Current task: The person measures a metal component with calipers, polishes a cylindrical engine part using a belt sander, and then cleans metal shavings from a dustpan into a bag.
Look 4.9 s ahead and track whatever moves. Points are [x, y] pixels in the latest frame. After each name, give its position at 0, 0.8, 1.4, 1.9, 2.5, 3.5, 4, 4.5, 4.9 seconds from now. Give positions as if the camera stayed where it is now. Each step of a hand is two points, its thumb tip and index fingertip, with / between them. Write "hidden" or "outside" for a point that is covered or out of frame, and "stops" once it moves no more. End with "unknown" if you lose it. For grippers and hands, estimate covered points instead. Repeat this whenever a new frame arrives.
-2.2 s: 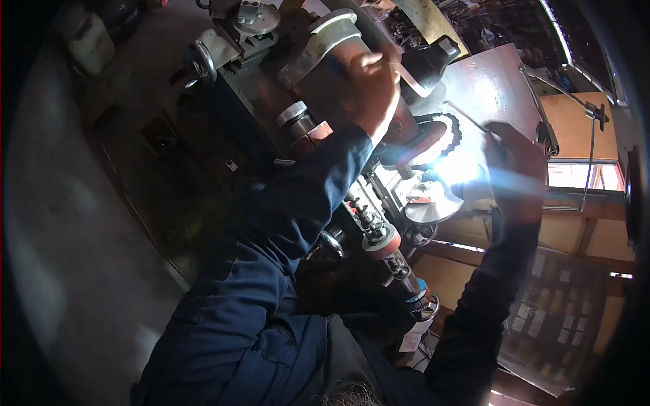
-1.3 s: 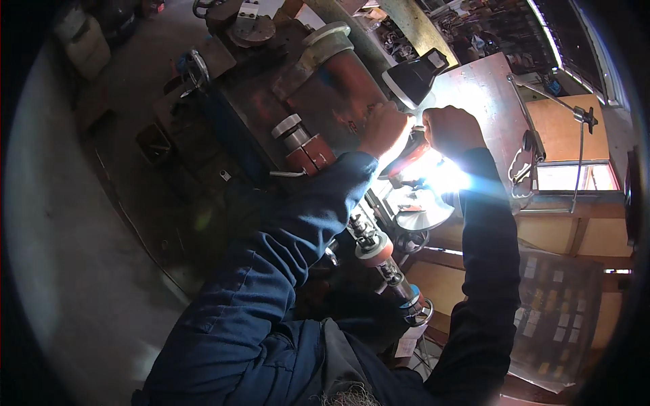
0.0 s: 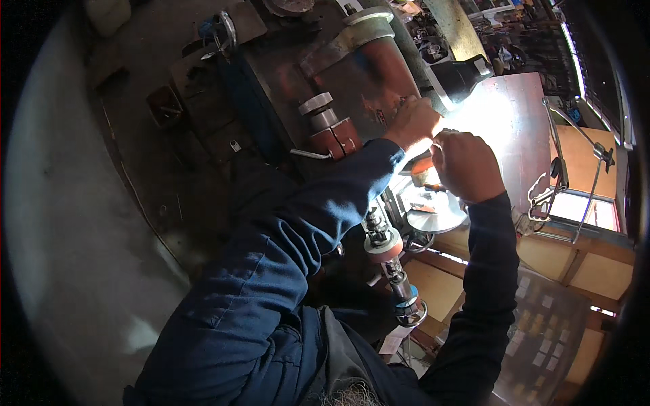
metal hex key: [435, 143] [446, 137] [474, 134] hidden hidden hidden hidden [394, 65] [398, 66]
black work lamp: [456, 80] [456, 80] [456, 80] [456, 80] [480, 67] [486, 74] stops
left hand: [435, 127]/[432, 125] [429, 144]/[451, 138] [452, 131]/[454, 132] [455, 139]/[440, 125] [434, 125]/[436, 126] [405, 86]/[399, 85] [414, 74]/[413, 69] [410, 74]/[406, 67] [408, 70]/[401, 66]
right hand: [440, 144]/[444, 142] [455, 143]/[456, 142] [481, 117]/[481, 120] [482, 108]/[483, 111] [499, 46]/[514, 62] [458, 303]/[475, 292] [435, 317]/[449, 310] [422, 312]/[435, 304] [422, 298]/[430, 290]

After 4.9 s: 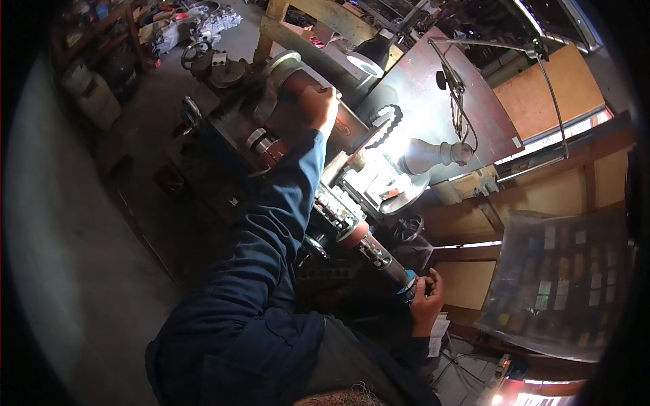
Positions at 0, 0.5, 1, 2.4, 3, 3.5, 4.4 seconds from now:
left hand: [332, 88]/[327, 88] [309, 78]/[324, 76] [315, 68]/[307, 78] [319, 77]/[323, 77] [340, 82]/[340, 79] [340, 79]/[343, 80] [332, 77]/[335, 93]
right hand: [423, 279]/[430, 270] [417, 274]/[421, 267] [417, 276]/[419, 269] [417, 277]/[417, 270] [424, 282]/[423, 273] stops

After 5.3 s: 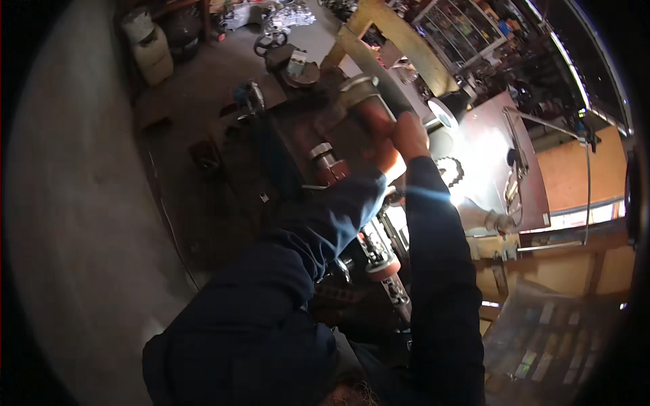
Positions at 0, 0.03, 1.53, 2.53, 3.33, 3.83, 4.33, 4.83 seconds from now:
metal hex key: hidden hidden [395, 115] [411, 135] [415, 135] [418, 135] [417, 157] hidden
left hand: [404, 144]/[403, 146] [405, 146]/[404, 148] [411, 147]/[410, 151] [419, 154]/[416, 150] [422, 154]/[416, 151] [421, 150]/[416, 154] [416, 146]/[412, 151] [396, 125]/[398, 134]
right hand: [388, 122]/[394, 123] [390, 122]/[395, 124] [390, 117]/[399, 119] [402, 114]/[406, 119] [408, 120]/[409, 123] [407, 131]/[411, 124] [421, 171]/[426, 161] [425, 168]/[426, 165]

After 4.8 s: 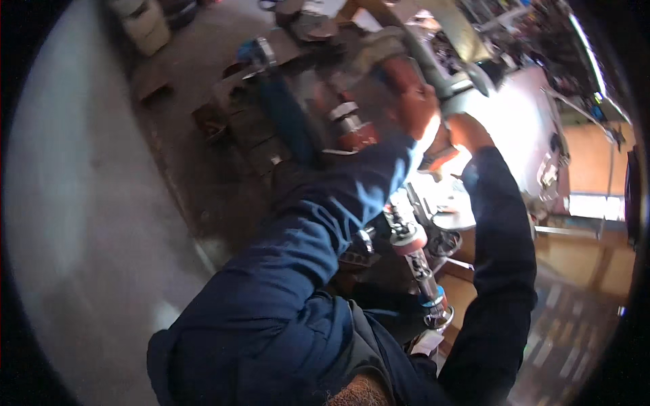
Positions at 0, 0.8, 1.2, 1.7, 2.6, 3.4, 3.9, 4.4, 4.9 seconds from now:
metal hex key: hidden hidden hidden [444, 310] [388, 337] hidden hidden hidden hidden
red curved wheel guard with black flap: [441, 158] [441, 158] [441, 158] [441, 158] [438, 97] [480, 123] [469, 129] [278, 130] [225, 146]
left hand: [433, 90]/[432, 99] [417, 87]/[421, 94] [418, 90]/[421, 90] [412, 301]/[422, 293] [418, 92]/[421, 83] [473, 133]/[471, 113] [455, 158]/[429, 120] [235, 157]/[272, 139] [187, 185]/[212, 156]
right hand: [457, 138]/[458, 135] [454, 135]/[458, 124] [425, 173]/[428, 167] [441, 305]/[435, 298] [384, 344]/[382, 342] [367, 367]/[372, 371] [371, 362]/[375, 365] [392, 359]/[396, 363] [399, 358]/[404, 360]

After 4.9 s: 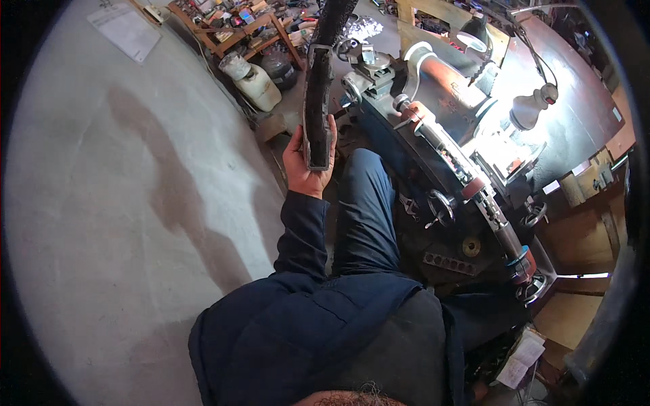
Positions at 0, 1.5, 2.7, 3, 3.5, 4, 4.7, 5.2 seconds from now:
red curved wheel guard with black flap: [318, 110] [277, 135] [164, 50] [158, 61] [178, 59] [206, 3] outside outside
left hand: [297, 126]/[311, 112] [263, 136]/[278, 129] [172, 74]/[187, 67] [166, 84]/[179, 77] [180, 83]/[193, 75] [204, 15]/[215, 13] outside outside
right hand: [492, 378]/[498, 382] [505, 324]/[510, 326] [439, 235]/[444, 236] [412, 172]/[428, 170] [340, 134]/[346, 135] [314, 75]/[325, 78] [270, 109]/[275, 116] [325, 43]/[328, 47]

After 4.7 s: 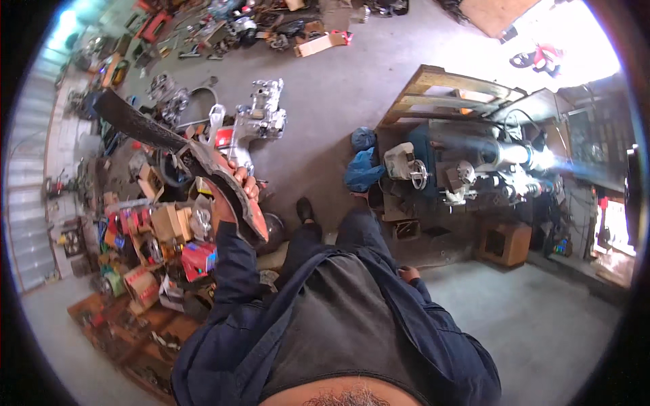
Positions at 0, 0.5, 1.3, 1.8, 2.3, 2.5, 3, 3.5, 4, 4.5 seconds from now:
red curved wheel guard with black flap: [232, 187] [249, 133] [299, 116] [304, 109] [325, 122] [322, 121] [327, 119] [331, 118] [338, 118] [345, 126]
metal scraper: hidden hidden [441, 150] [348, 157] [352, 207] [350, 216] [365, 231] [374, 228] hidden hidden
reddish dustpan: hidden hidden hidden [370, 198] [370, 198] [370, 198] [370, 198] [370, 198] [370, 198] [364, 219]
left hand: [205, 183]/[231, 164] [227, 122]/[254, 115] [290, 101]/[306, 107] [297, 95]/[312, 106] [321, 114]/[323, 126] [322, 114]/[321, 123] [331, 113]/[324, 118] [338, 112]/[325, 112] [340, 113]/[335, 116] [362, 174]/[368, 171]
right hand: [398, 270]/[400, 266] [399, 192]/[403, 191] [434, 146]/[435, 154] [347, 163]/[342, 165] [348, 206]/[346, 213] [344, 212]/[343, 218] [360, 227]/[357, 230] [369, 220]/[368, 225] [359, 220]/[358, 223] [354, 232]/[357, 234]

